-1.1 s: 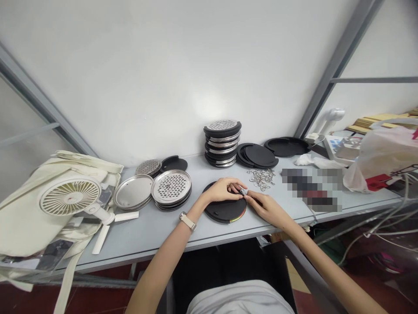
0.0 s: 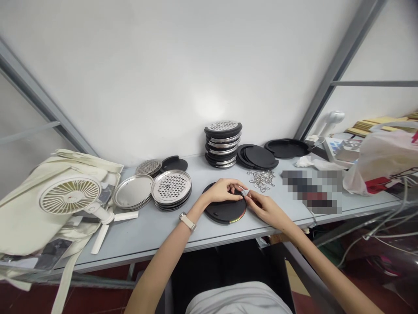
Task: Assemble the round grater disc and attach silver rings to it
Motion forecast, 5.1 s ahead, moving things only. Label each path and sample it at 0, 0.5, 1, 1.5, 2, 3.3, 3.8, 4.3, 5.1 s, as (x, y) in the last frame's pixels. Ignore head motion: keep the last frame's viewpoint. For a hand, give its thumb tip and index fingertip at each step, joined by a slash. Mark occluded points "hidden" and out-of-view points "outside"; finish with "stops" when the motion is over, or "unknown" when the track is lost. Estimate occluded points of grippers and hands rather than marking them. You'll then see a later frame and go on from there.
right hand: (246, 198)/(252, 206) (247, 198)/(250, 206) (248, 198)/(252, 206) (247, 196)/(246, 202) stops

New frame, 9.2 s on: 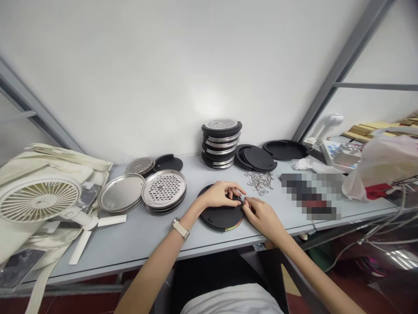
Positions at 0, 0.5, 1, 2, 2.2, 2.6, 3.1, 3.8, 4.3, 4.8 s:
right hand: (244, 202)/(247, 212) (245, 201)/(249, 213) (245, 199)/(245, 211) (243, 198)/(241, 206) (244, 199)/(244, 210) stops

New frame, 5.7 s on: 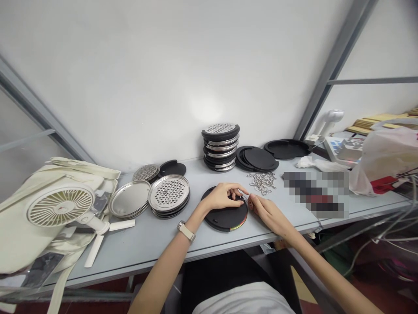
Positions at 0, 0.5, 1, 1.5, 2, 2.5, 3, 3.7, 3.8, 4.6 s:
right hand: (251, 196)/(254, 210) (249, 203)/(252, 210) (248, 200)/(252, 210) (247, 200)/(250, 208) (247, 200)/(247, 209) (247, 202)/(250, 211) (248, 200)/(253, 210) (248, 199)/(247, 205) (246, 200)/(241, 201) (247, 201)/(243, 205)

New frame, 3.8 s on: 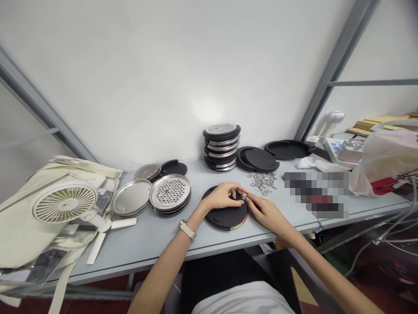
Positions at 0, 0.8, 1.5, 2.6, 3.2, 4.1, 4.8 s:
right hand: (247, 200)/(242, 201) (248, 201)/(244, 205) (249, 200)/(253, 210) stops

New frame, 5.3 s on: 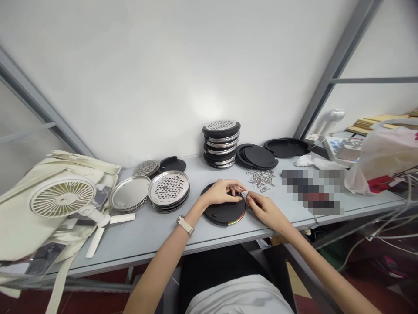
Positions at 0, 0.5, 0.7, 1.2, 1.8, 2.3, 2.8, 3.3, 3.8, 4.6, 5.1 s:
right hand: (248, 198)/(251, 207) (247, 197)/(251, 206) (246, 198)/(249, 206) (246, 200)/(251, 207) (245, 196)/(243, 202) (245, 196)/(246, 207) (247, 197)/(252, 207) (245, 196)/(246, 204) (246, 196)/(249, 205) stops

